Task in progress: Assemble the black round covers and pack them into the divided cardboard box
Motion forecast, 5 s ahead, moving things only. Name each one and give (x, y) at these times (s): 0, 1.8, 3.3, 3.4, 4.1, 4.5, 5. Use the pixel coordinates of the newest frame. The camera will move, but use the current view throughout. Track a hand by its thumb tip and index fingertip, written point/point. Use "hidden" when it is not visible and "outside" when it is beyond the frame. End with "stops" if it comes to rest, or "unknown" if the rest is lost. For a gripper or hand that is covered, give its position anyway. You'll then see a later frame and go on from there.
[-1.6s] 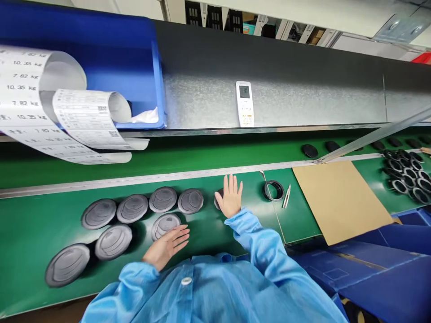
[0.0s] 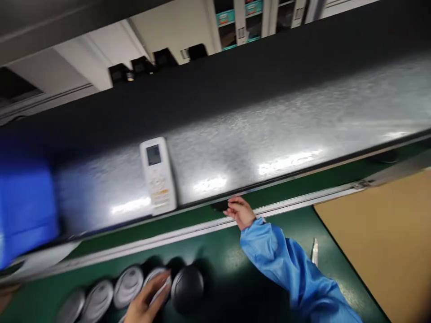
black round cover: (221, 205) (261, 277) outside outside outside outside outside
left hand: (168, 289)/(170, 275) outside outside outside unknown
right hand: (228, 200)/(232, 201) (240, 288)/(256, 252) unknown

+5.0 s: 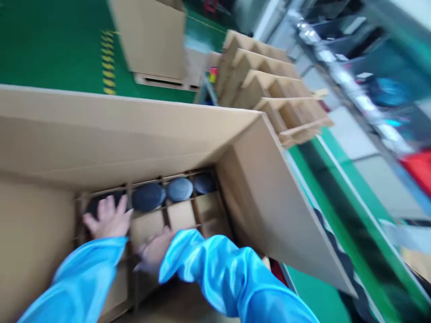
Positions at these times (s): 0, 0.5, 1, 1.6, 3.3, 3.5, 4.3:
black round cover: (104, 205) (118, 208) stops
black round cover: (292, 219) (292, 219) (297, 222) (210, 262) (188, 213) stops
black round cover: (319, 247) (319, 247) (310, 260) (269, 311) (215, 207) stops
black round cover: (319, 218) (319, 218) (319, 218) (319, 218) (319, 218) (319, 218) (392, 321)
black round cover: (334, 244) (334, 244) (334, 244) (334, 244) (334, 244) (330, 238) (324, 279)
left hand: (130, 207)/(125, 200) (260, 289)/(257, 274) (313, 249)/(311, 219) (224, 295)/(219, 247) unknown

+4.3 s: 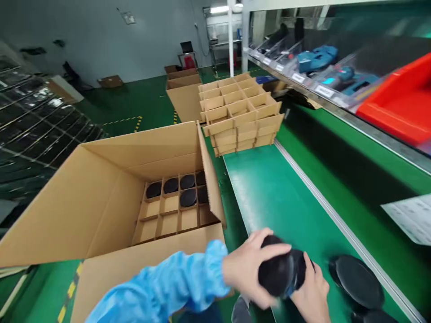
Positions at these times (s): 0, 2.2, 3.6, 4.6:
black round cover: (275, 266) hidden (152, 207) (152, 207)
black round cover: (298, 272) hidden (171, 202) (171, 202)
black round cover: (358, 282) (358, 282) (179, 212) (190, 216)
black round cover: (377, 318) outside (194, 207) (205, 213)
left hand: (275, 303)/(288, 241) (288, 255)/(297, 245) (175, 225)/(182, 203) (189, 225)/(195, 213)
right hand: (287, 277)/(303, 253) (351, 308)/(403, 310) (188, 223)/(193, 194) (205, 223)/(203, 214)

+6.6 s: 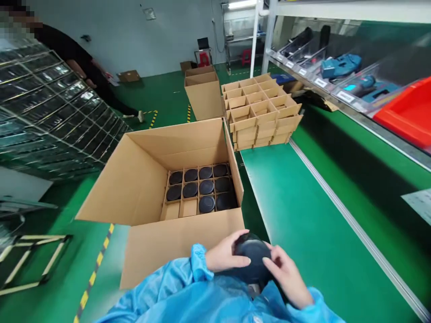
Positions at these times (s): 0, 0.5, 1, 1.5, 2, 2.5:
black round cover: (253, 259) (189, 209) (192, 213) (193, 207) hidden hidden
left hand: (247, 261)/(248, 231) (185, 199)/(181, 198) (191, 212)/(190, 200) (196, 208)/(196, 198) unknown
right hand: (269, 261)/(276, 269) (277, 231)/(290, 228) (279, 239)/(291, 233) (275, 226)/(286, 225) unknown

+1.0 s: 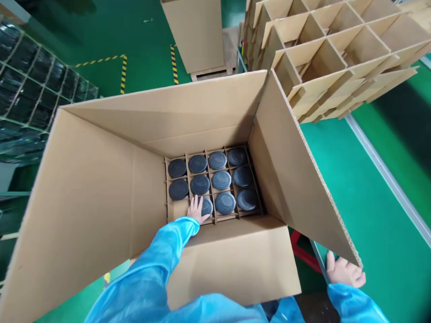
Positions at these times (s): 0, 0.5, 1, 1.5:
left hand: (206, 213)/(202, 197) (213, 209)/(211, 196) unknown
right hand: (331, 253)/(345, 246) (332, 245)/(345, 241) unknown

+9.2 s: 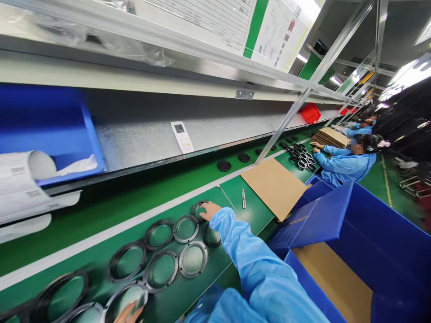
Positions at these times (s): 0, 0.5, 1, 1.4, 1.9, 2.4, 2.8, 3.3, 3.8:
black round louvered cover: (224, 166) (224, 161) (190, 174) outside hidden hidden hidden outside outside
right hand: (200, 217)/(200, 208) (227, 166)/(226, 168) (189, 186)/(191, 188) outside unknown

